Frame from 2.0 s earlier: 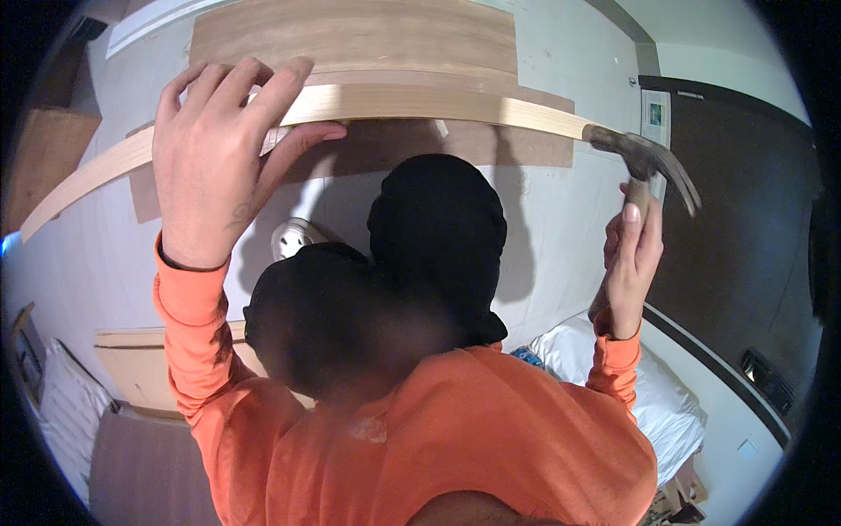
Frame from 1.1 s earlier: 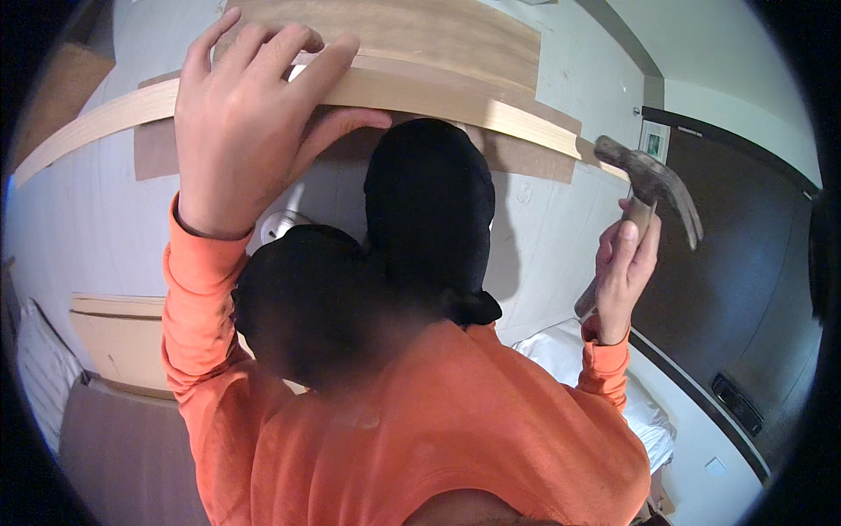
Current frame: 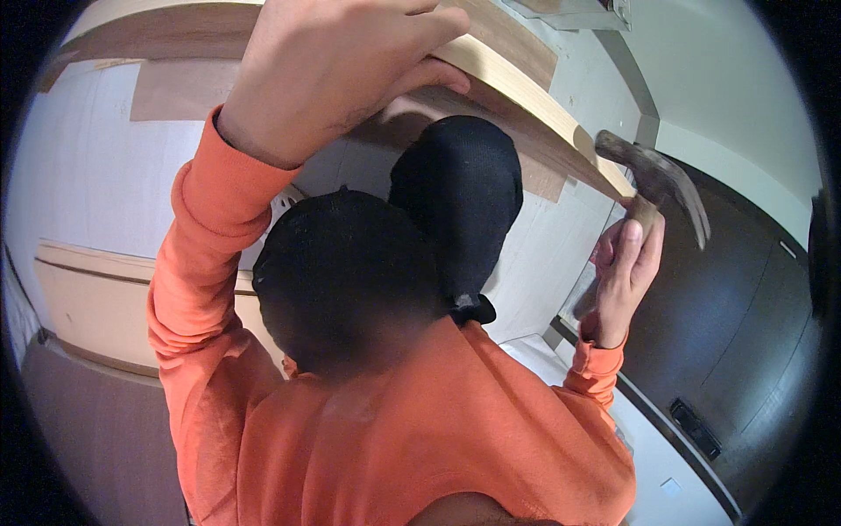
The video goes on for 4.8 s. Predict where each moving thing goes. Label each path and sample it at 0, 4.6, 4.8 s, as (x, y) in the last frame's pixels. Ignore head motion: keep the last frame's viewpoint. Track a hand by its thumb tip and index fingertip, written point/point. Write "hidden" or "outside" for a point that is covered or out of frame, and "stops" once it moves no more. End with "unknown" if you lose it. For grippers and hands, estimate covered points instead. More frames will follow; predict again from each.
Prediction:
claw hammer with wooden handle: (643, 212) outside outside
plywood panel with pale edge strips: (440, 95) hidden (241, 52)
right hand: (631, 216)/(620, 200) outside outside

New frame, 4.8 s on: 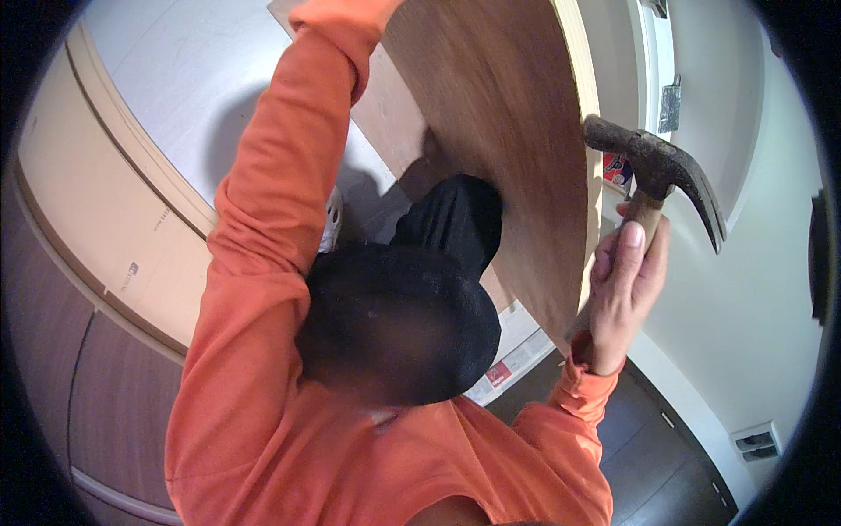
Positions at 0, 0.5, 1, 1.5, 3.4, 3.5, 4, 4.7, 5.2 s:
claw hammer with wooden handle: (645, 208) (661, 176) (664, 145) (665, 88) outside hidden hidden hidden hidden
plywood panel with pale edge strips: (506, 131) (503, 114) (506, 110) (495, 106) (472, 66) (471, 65) (467, 57) (467, 57) (458, 50)
right hand: (637, 223)/(621, 205) (657, 195)/(634, 176) (653, 161)/(628, 151) (663, 105)/(634, 111) outside outside unknown

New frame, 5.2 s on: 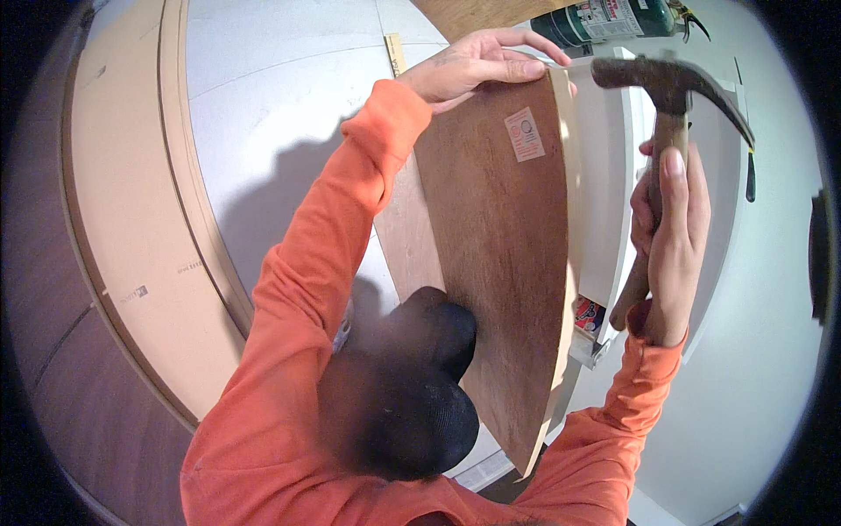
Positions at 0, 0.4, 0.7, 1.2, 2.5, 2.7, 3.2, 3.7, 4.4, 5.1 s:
claw hammer with wooden handle: (671, 131) (642, 346) (602, 395) (642, 259) (612, 125) (612, 149) (618, 235) (602, 281) (591, 328) (579, 360)
plywood panel with pale edge strips: (499, 250) (516, 260) (509, 272) (490, 276) (508, 278) (507, 270) (491, 270) (495, 268) (506, 295) (519, 325)
left hand: (539, 71)/(560, 67) (544, 75)/(542, 70) (535, 62)/(540, 65) (520, 33)/(523, 36) (540, 51)/(546, 53) (552, 63)/(544, 64) (543, 63)/(529, 53) (559, 120)/(562, 108) (590, 199)/(575, 182) (599, 262)/(590, 252)
right hand: (668, 153)/(640, 160) (640, 357)/(630, 331) (591, 402)/(595, 383) (641, 289)/(626, 267) (617, 149)/(596, 148) (618, 179)/(598, 173) (617, 256)/(597, 242) (604, 304)/(589, 284) (590, 350)/(581, 331) (575, 378)/(574, 350)

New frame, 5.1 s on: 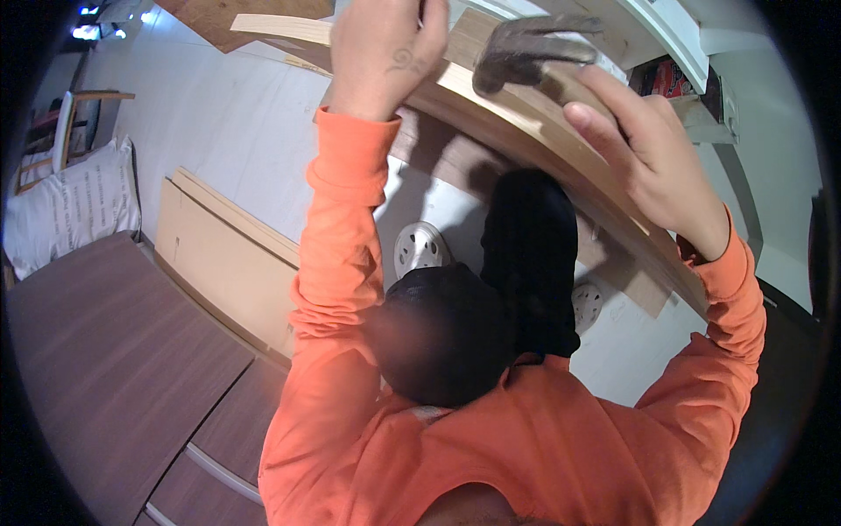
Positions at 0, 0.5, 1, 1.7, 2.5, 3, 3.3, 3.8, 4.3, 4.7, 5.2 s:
claw hammer with wooden handle: (562, 88) (600, 118) (666, 155) (642, 190) (683, 249) (677, 277) (677, 291) (691, 320) (701, 342) (695, 349) (708, 352)
plywood panel with pale edge strips: (473, 121) (492, 125) (522, 131) (513, 122) (554, 155) (602, 186) (614, 207) (633, 212) (657, 228) (669, 245) (673, 249)
left hand: outside (469, 28)/(468, 27) (522, 162)/(508, 92) (527, 134)/(515, 87) (591, 188)/(593, 141) (589, 194)/(594, 148) (609, 232)/(621, 190) (622, 250)/(634, 205) (649, 284)/(669, 221) (667, 303)/(691, 253) (676, 308)/(700, 274)
right hand: (571, 112)/(557, 85) (597, 146)/(601, 136) (661, 189)/(649, 160) (643, 214)/(638, 203) (679, 262)/(665, 248) (669, 289)/(670, 269) (664, 306)/(682, 274) (678, 328)/(694, 303) (691, 343)/(704, 322) (689, 351)/(696, 331) (701, 358)/(705, 345)

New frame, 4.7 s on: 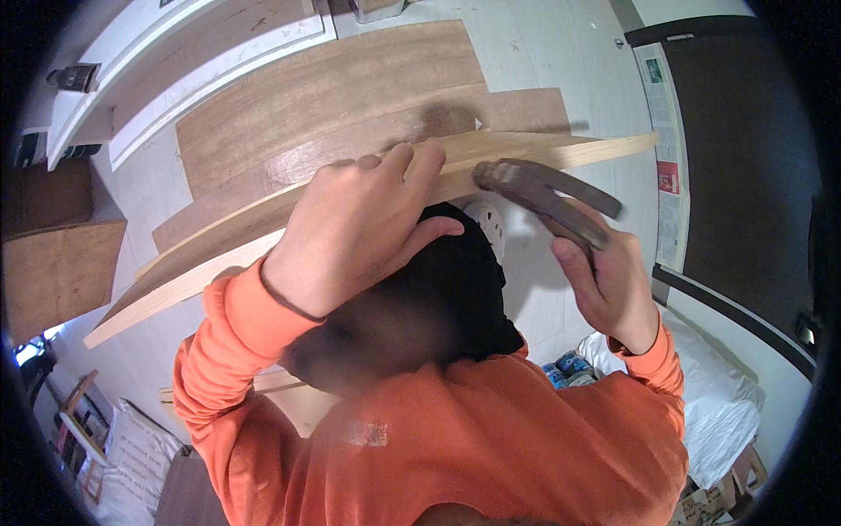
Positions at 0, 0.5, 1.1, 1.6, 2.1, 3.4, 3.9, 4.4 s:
claw hammer with wooden handle: (565, 227) (614, 196) (637, 195) (651, 195) (658, 185) (633, 140) (646, 135) (631, 196)
plywood panel with pale edge strips: (381, 178) (398, 171) (452, 155) (481, 147) (492, 156) (537, 125) (538, 120) (492, 122)
left hand: (452, 229)/(432, 141) (488, 208)/(484, 139) (520, 187)/(504, 139) (506, 191)/(484, 160) (499, 198)/(468, 161) (563, 141)/(544, 117) (561, 141)/(544, 116) (565, 136)/(605, 111)
right hand: (553, 242)/(551, 202) (601, 216)/(600, 190) (627, 206)/(627, 183) (637, 208)/(638, 179) (656, 199)/(649, 178) (655, 160)/(649, 137) (660, 153)/(646, 138) (621, 200)/(612, 188)

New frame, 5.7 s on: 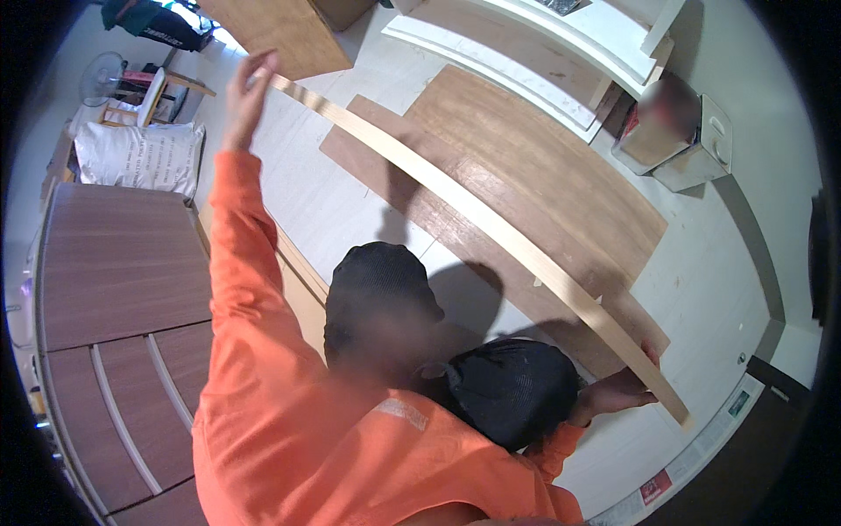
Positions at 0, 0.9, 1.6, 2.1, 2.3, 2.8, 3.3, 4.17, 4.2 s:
plywood panel with pale edge strips: (467, 210) (410, 191) (434, 185) (488, 220) (522, 208) (502, 218) (485, 234) (577, 294) (575, 291)
left hand: (280, 63)/(271, 49) (308, 97)/(296, 100) (278, 86)/(275, 106) (269, 124)/(284, 126) (284, 105)/(303, 103) (326, 105)/(339, 100) (337, 116)/(352, 111) (572, 328)/(630, 300) (577, 327)/(631, 303)
right hand: (659, 388)/(659, 350) (622, 334)/(626, 362) (669, 298)/(660, 311) (698, 343)/(694, 344) (733, 381)/(731, 353) (696, 392)/(701, 375) (668, 395)/(670, 388) (646, 381)/(647, 379) (638, 382)/(638, 383)

